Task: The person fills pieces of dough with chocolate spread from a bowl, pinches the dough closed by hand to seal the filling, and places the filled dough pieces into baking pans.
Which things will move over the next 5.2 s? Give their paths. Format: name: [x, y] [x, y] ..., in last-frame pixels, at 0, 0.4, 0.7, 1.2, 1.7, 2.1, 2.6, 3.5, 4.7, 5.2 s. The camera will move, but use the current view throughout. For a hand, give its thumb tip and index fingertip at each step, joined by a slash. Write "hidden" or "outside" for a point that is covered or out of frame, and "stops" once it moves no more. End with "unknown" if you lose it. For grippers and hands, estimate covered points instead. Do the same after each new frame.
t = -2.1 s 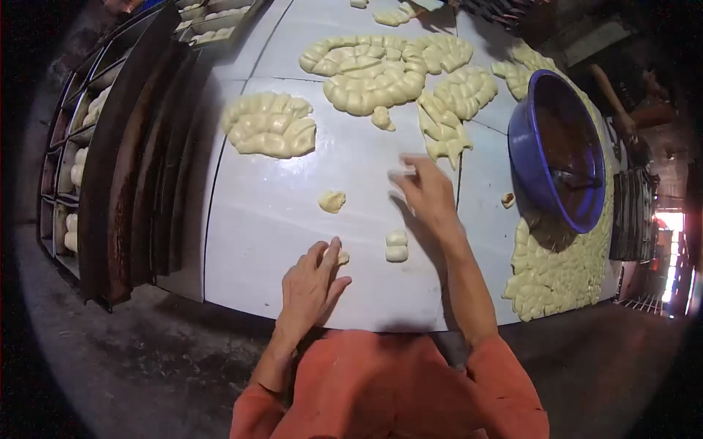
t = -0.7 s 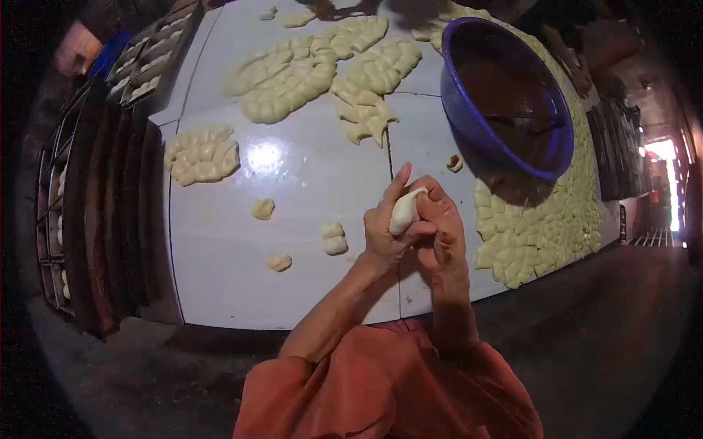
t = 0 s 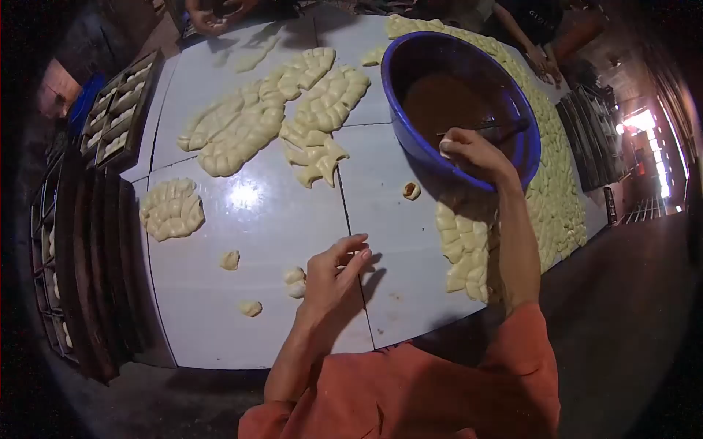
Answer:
small dough piece: [447, 146] [437, 178] [346, 232] [319, 242] [321, 253] [317, 267] [313, 282] stops
small dough piece: [320, 172] [320, 172] [320, 172] [320, 172] [320, 172] [320, 172] [320, 172] [318, 167] [383, 203] [417, 217]
left hand: [365, 249]/[362, 235] [396, 215]/[406, 207] [326, 229]/[334, 226] [315, 236]/[319, 226] [314, 253]/[320, 242] [319, 264]/[323, 257] [298, 293]/[283, 259] [303, 190]/[295, 168] [374, 198]/[370, 193] [447, 231]/[412, 166]
right hand: [442, 145]/[444, 150] [445, 149]/[439, 150] [350, 233]/[352, 213] [321, 243]/[319, 235] [324, 258]/[328, 244] [318, 249]/[326, 249] [319, 279]/[316, 268] [326, 146]/[334, 141] [380, 195]/[381, 187] [432, 206]/[431, 196]

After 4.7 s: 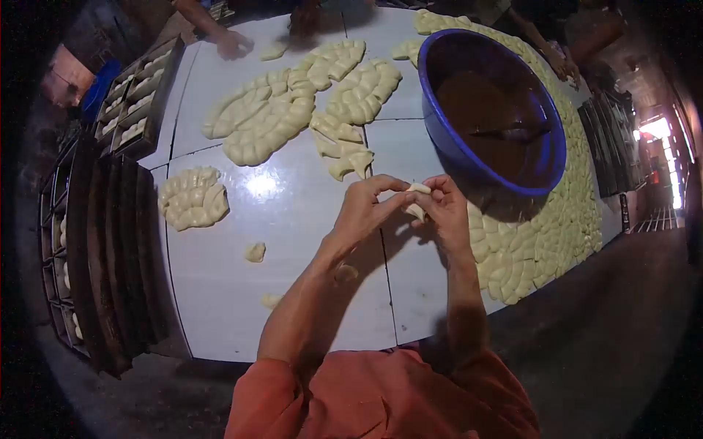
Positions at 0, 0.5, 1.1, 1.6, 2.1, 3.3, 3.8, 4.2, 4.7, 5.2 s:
small dough piece: [346, 275] [346, 275] [346, 275] [346, 275] hidden hidden hidden [340, 278] [340, 310] hidden
small dough piece: [417, 200] [456, 217] [472, 149] [464, 182] [370, 215] [360, 252] [348, 262] [342, 257] [341, 295] hidden
sealed dough ball: [346, 272] [346, 272] [346, 272] [346, 272] [346, 272] hidden hidden [328, 266] [332, 298] [329, 296]
sealed dough ball: [325, 283] [325, 283] [325, 283] [325, 283] [325, 283] hidden hidden [330, 281] [335, 310] [332, 310]
left hand: [413, 195]/[406, 190] [484, 232]/[453, 166] [431, 223]/[427, 208] [444, 187]/[457, 189] [358, 220]/[360, 207] [345, 253]/[356, 243] [335, 255]/[341, 238] [328, 292]/[315, 256] [336, 328]/[316, 291] [268, 300]/[251, 274]
right hand: [416, 192]/[418, 184] [474, 207]/[472, 197] [472, 152]/[470, 149] [477, 153]/[471, 150] [367, 234]/[370, 206] [352, 252]/[365, 241] [345, 270]/[346, 255] [342, 270]/[339, 246] [343, 322]/[336, 290] [261, 297]/[259, 286]

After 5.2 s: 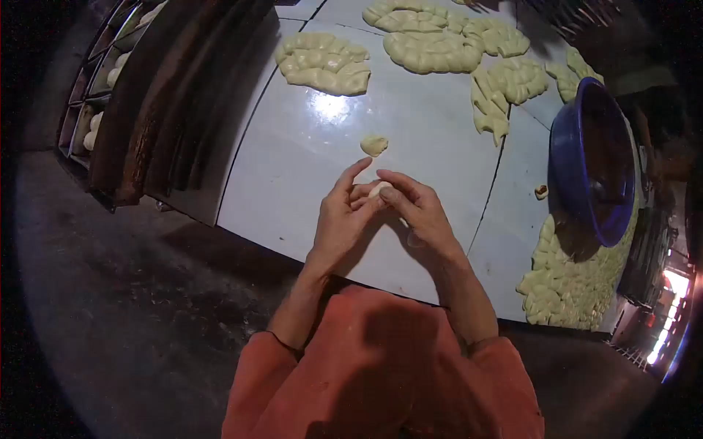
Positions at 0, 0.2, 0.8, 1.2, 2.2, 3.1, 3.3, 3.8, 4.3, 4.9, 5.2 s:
small dough piece: [380, 191] [402, 178] [400, 165] [397, 186] [481, 206] [578, 183] [599, 189] [540, 201] [509, 214] [505, 220] [497, 229]
small dough lump: [375, 145] [375, 145] [376, 169] [374, 186] [367, 185] stops
left hand: [381, 196]/[371, 162] [382, 180]/[355, 142] [382, 168]/[379, 156] [372, 188]/[374, 166] [490, 190]/[477, 162] [534, 224]/[528, 207] [543, 222]/[539, 209] [529, 190]/[527, 187] [524, 187]/[518, 183] [517, 215]/[519, 210] [499, 215]/[498, 211]
right hand: [387, 187]/[378, 177] [411, 163]/[403, 160] [391, 163]/[391, 159] [384, 187]/[382, 181] [488, 205]/[493, 198] [580, 183]/[576, 183] [607, 179]/[601, 179] [546, 213]/[553, 191] [514, 205]/[513, 195] [516, 209]/[522, 209] [500, 231]/[512, 215]

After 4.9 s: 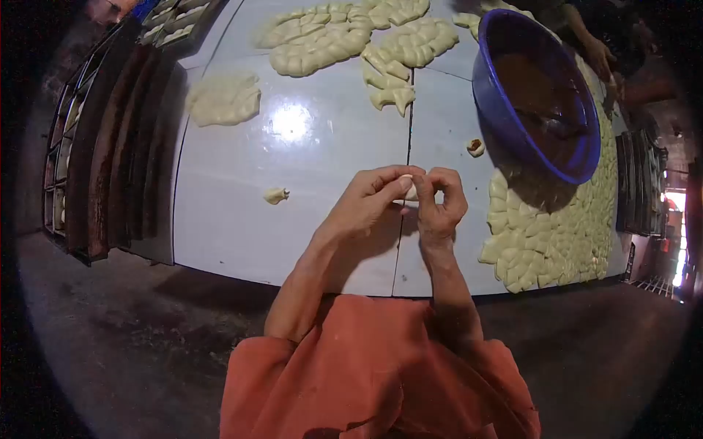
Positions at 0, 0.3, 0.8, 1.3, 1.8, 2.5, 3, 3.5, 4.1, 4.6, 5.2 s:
small dough piece: [409, 190] [402, 202] [379, 222] stops
ragged dough strip: [389, 91] [389, 91] [389, 91] [389, 91] [384, 91] [354, 171] [342, 160] [333, 157] [342, 161] stops
small dough piece: hidden hidden hidden hidden hidden [380, 165] [385, 156] [380, 156] [429, 145] [472, 158] [535, 124]
left hand: [413, 180]/[421, 174] [396, 186]/[402, 182] [368, 232]/[366, 204] [357, 160]/[355, 130] [380, 93]/[371, 78] [346, 173]/[347, 139] [374, 178]/[371, 144] [376, 172]/[374, 131] [385, 170]/[375, 132] [467, 157]/[441, 101] [487, 185]/[478, 152]
right hand: [417, 174]/[427, 172] [397, 203]/[405, 182] [386, 215]/[387, 210] [411, 107]/[424, 105] [390, 87]/[399, 91] [369, 160]/[376, 154] [377, 159]/[379, 150] [374, 154]/[374, 148] [439, 143]/[431, 127] [465, 160]/[473, 151] [537, 107]/[535, 106]

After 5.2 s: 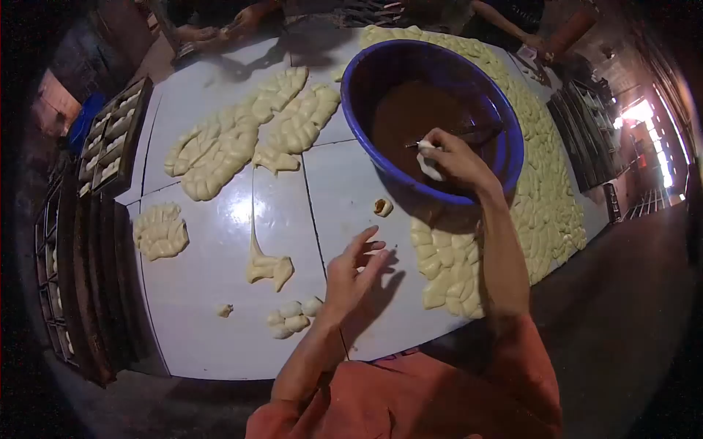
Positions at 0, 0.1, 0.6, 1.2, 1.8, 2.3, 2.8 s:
small dough piece: [428, 160] [419, 163] [417, 180] [320, 245] [306, 259] [305, 270] [311, 284]
left hand: [385, 254]/[370, 223] [376, 255]/[368, 233] [392, 227]/[392, 211] [302, 249]/[310, 238] [299, 261]/[304, 246] [299, 267]/[307, 255] [308, 277]/[310, 272]
right hand: [424, 143]/[424, 139] [417, 163]/[420, 155] [418, 149]/[414, 145] [315, 265]/[315, 235] [307, 258]/[307, 256] [309, 279]/[308, 265] [309, 268]/[315, 268]

